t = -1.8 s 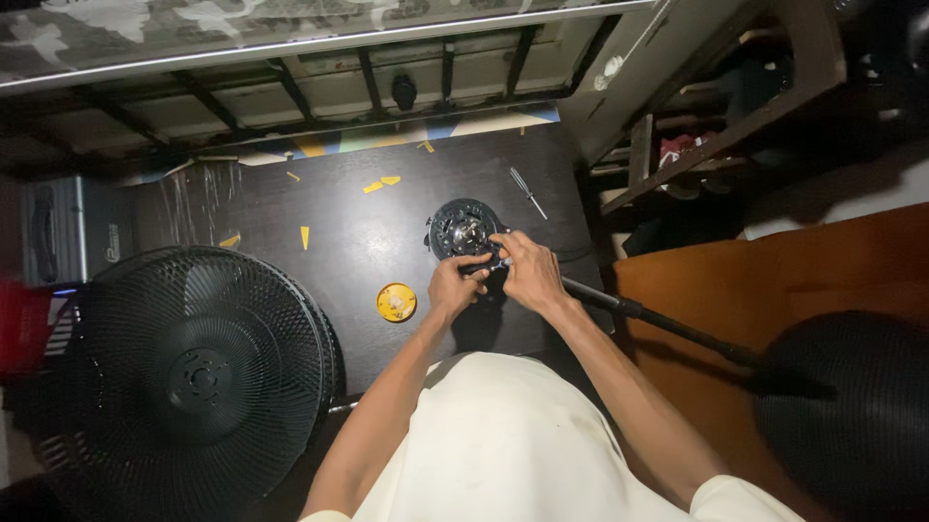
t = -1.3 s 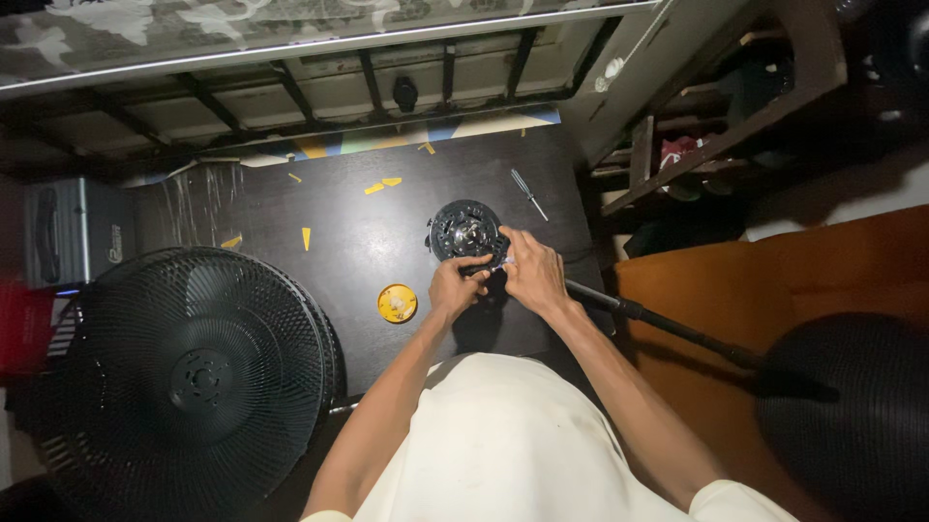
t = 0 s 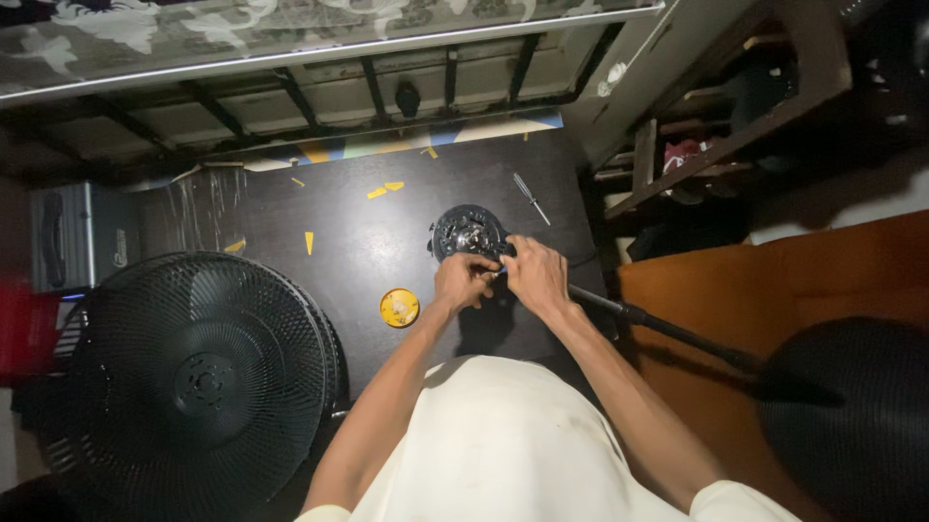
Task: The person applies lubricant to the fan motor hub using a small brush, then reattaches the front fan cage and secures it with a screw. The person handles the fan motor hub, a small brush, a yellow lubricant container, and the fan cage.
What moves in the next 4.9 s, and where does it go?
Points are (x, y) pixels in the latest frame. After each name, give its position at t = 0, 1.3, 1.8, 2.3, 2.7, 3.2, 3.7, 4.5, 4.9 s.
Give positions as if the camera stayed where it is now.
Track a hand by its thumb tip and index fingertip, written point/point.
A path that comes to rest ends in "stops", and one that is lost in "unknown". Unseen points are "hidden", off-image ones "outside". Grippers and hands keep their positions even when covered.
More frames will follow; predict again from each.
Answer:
screwdriver with clear handle and blue collar: (505, 268) (525, 240) (495, 232) (487, 237) (487, 239) (486, 239) (467, 212) (444, 204) (433, 211)
left hand: (491, 273)/(497, 268) (493, 274)/(491, 268) (441, 244)/(441, 238) (434, 224)/(428, 219) (432, 220)/(426, 214) stops
right hand: (503, 259)/(510, 237) (518, 246)/(526, 221) (502, 221)/(499, 215) (487, 233)/(485, 225) (486, 232)/(485, 225) (486, 235)/(486, 225) (460, 212)/(465, 197) (440, 204)/(441, 192) (441, 209)/(429, 198)

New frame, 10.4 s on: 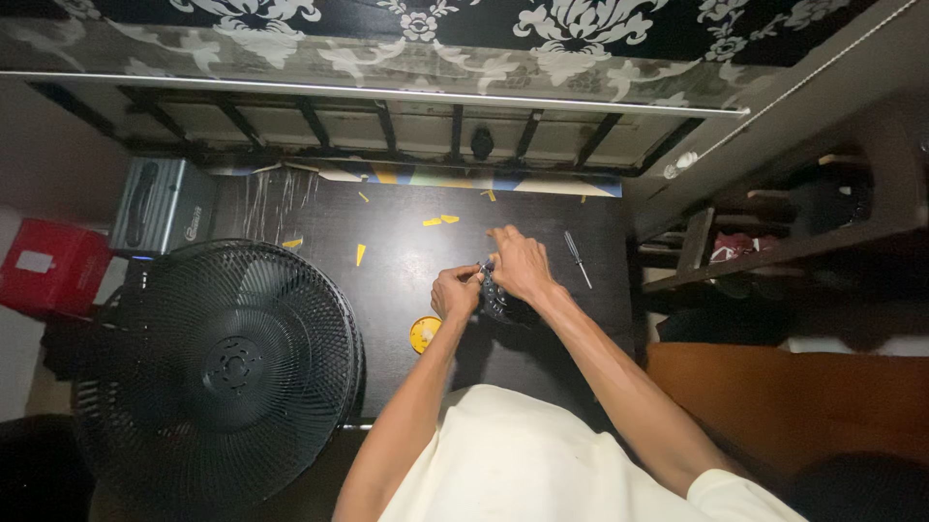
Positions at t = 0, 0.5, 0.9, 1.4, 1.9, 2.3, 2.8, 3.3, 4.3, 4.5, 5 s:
screwdriver with clear handle and blue collar: (488, 265) (488, 265) (485, 265) (494, 263) (487, 292) (475, 304) stops
left hand: (481, 274)/(474, 267) (482, 273)/(476, 265) (481, 275)/(478, 264) (483, 275)/(478, 263) (412, 322)/(409, 322) (406, 349)/(398, 348) (402, 345)/(401, 337) (405, 342)/(398, 337) (409, 338)/(408, 332) (408, 339)/(407, 334) (415, 334)/(413, 331)
right hand: (493, 258)/(491, 231) (497, 259)/(491, 227) (487, 252)/(495, 235) (496, 253)/(502, 238) (492, 291)/(492, 294) (482, 302)/(479, 306) stops

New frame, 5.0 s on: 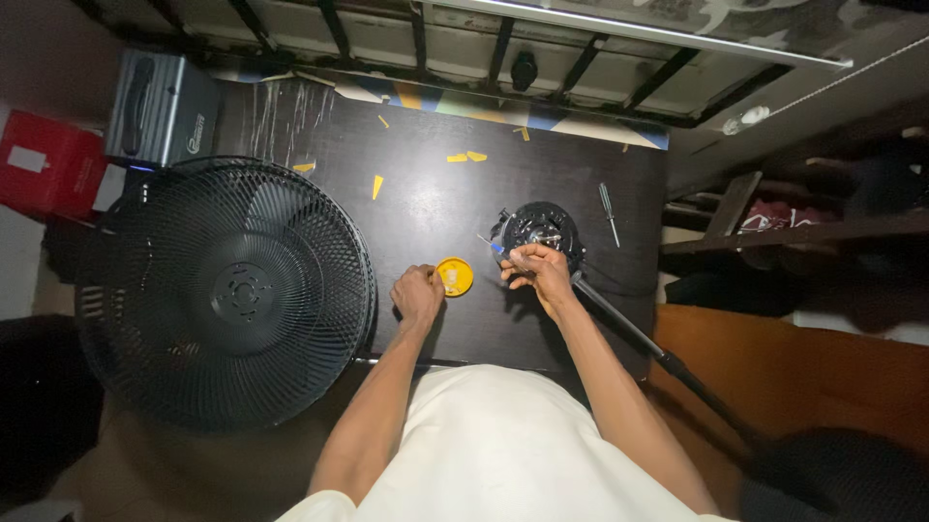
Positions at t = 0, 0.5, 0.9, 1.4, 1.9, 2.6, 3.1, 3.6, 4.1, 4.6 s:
left hand: (435, 274)/(432, 270) (439, 274)/(435, 267) (438, 270)/(434, 266) (439, 271)/(436, 266) (436, 279)/(428, 272) (435, 275)/(433, 274) (438, 274)/(435, 271) (438, 273)/(436, 270) (441, 276)/(436, 269) (467, 277)/(465, 269)

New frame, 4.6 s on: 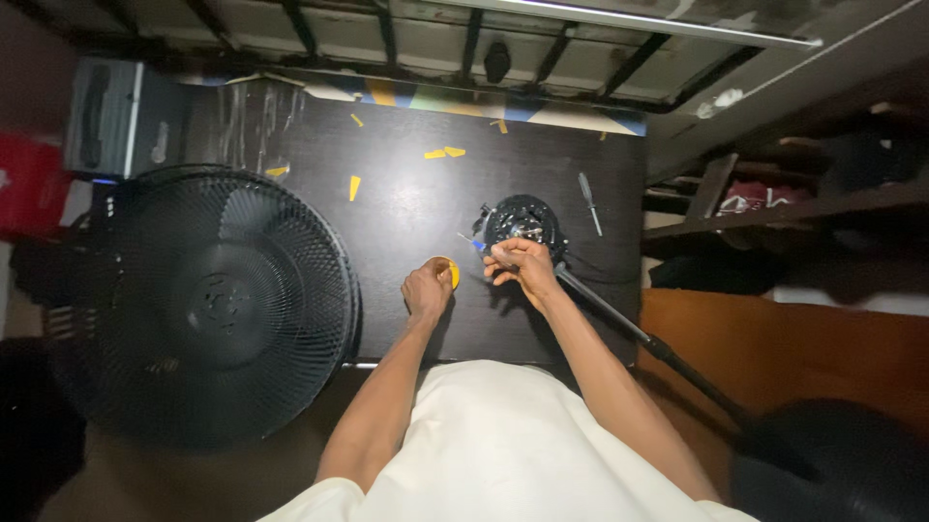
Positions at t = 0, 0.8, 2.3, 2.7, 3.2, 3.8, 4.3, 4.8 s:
screwdriver with clear handle and blue collar: (488, 249) (502, 246) (568, 268) (572, 268) (576, 269) (580, 281) stops
left hand: (447, 271)/(445, 264) (463, 259)/(466, 260) (534, 269)/(530, 256) (539, 268)/(544, 257) (547, 287)/(552, 268) (554, 276)/(550, 265) stops
right hand: (497, 247)/(492, 253) (511, 243)/(495, 239) (551, 278)/(549, 279) (550, 278)/(554, 278) (551, 278)/(557, 281) (573, 281)/(580, 279) (580, 282)/(589, 278) (573, 277)/(589, 268)

